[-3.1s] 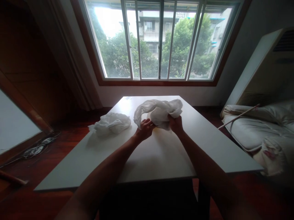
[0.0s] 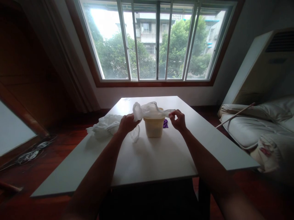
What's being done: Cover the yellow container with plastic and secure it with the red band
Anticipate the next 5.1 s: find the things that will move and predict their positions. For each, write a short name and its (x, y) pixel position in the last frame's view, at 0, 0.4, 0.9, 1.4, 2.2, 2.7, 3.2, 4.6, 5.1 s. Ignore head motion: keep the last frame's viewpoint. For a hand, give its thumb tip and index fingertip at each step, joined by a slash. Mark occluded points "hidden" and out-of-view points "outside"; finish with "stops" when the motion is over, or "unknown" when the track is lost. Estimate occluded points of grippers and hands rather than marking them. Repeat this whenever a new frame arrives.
white plastic bag: (151, 111) (151, 111) (151, 116) (149, 117) (156, 125) (156, 126) (158, 130) (161, 137) (153, 144)
yellow container: (154, 126) (154, 126) (154, 126) (154, 126) (154, 126) (154, 126) (160, 121) (156, 124) (149, 128)
left hand: (139, 119)/(135, 122) (135, 117)/(137, 115) (149, 130)/(149, 134) (158, 136)/(154, 139) (150, 122)/(152, 115) (149, 123)/(148, 119) (154, 132)/(149, 134) (149, 129)/(147, 122) (141, 116)/(141, 116)
right hand: (170, 114)/(171, 118) (165, 119)/(167, 123) (167, 118)/(167, 120) (166, 117)/(166, 117) (173, 117)/(170, 115) (166, 121)/(163, 116) (168, 130)/(166, 130) (168, 121)/(165, 114) (160, 127)/(158, 121)

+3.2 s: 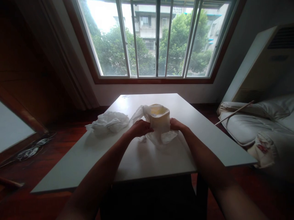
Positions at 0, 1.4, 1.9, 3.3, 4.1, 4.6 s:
white plastic bag: (158, 127) (160, 134) (153, 141) (153, 141) (165, 134) (169, 128)
yellow container: (159, 118) (156, 121) (149, 125) (149, 122) (159, 118) (161, 115)
left hand: (154, 130)/(148, 131) (148, 127)/(147, 119) (141, 113)/(141, 113) unknown
right hand: (168, 128)/(166, 127) (168, 118)/(165, 112) (160, 124)/(157, 118) (162, 121)/(159, 115) (170, 122)/(171, 121) (172, 111)/(171, 104)

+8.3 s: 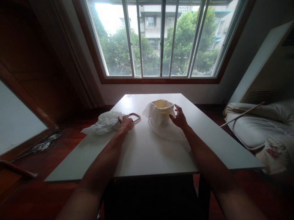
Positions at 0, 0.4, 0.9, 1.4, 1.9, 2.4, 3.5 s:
white plastic bag: (161, 122) (161, 122) (161, 122) (163, 123) (162, 132) (158, 135) (161, 135)
red square band: (134, 118) (144, 100) (166, 98) (172, 97) (166, 97) (165, 99) (159, 106)
left hand: (134, 122)/(134, 122) (142, 112)/(143, 111) (155, 118)/(152, 107) (155, 126)/(153, 119) (153, 117)/(151, 107) (155, 118)/(156, 111) (152, 115)/(150, 107)
right hand: (169, 114)/(174, 104) (168, 113)/(168, 103) (169, 111)/(169, 108) (172, 109)/(174, 108) (169, 110)/(169, 108) (169, 109)/(169, 104) (168, 111)/(166, 109)

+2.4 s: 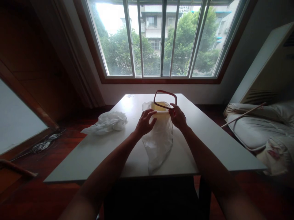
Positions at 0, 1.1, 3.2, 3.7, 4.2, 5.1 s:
red square band: (165, 100) (159, 107) (164, 101) (166, 101) (155, 108) (158, 108)
left hand: (156, 119)/(157, 112) (153, 115)/(151, 107) unknown
right hand: (170, 110)/(170, 104) (168, 112)/(166, 110) (168, 117)/(168, 110) (164, 112)/(162, 111) (162, 107)/(160, 104) (167, 107)/(165, 105)

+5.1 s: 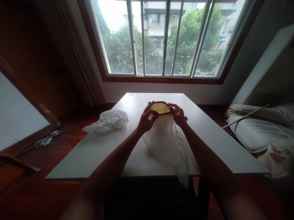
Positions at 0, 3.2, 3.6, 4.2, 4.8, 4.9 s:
white plastic bag: (165, 138) hidden (132, 105) stops
yellow container: (161, 114) hidden (130, 100) stops
red square band: (160, 108) hidden (129, 95) stops
crumpled white plastic bag: (108, 121) (108, 121) (110, 118) (112, 115) (114, 116) (114, 116)
small purple wrapper: (186, 119) (177, 117) (147, 115) (139, 113) stops
right hand: (170, 107)/(168, 105) (169, 123)/(174, 121) (141, 125)/(144, 118) (135, 119)/(135, 114) (166, 123)/(167, 124) (166, 124)/(168, 126)

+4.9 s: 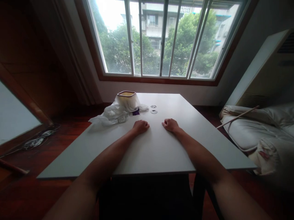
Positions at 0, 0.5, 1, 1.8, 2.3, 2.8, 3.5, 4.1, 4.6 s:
white plastic bag: (130, 104) (130, 104) (130, 104) (135, 103) (139, 102) (157, 109) (147, 108) (150, 118) (150, 117)
yellow container: (127, 100) (127, 100) (127, 100) (130, 96) (132, 93) (149, 100) (158, 111) (156, 114) (156, 112)
red square band: (127, 94) (127, 94) (127, 94) (130, 92) (133, 90) (149, 99) (160, 111) stops
right hand: (163, 124)/(164, 125) (161, 126)/(164, 127) (161, 126)/(164, 128) (158, 129)/(160, 129) (159, 128)/(160, 129) (167, 112)/(168, 114) (167, 113)/(167, 113) (166, 112)/(165, 116) (159, 121)/(160, 120)

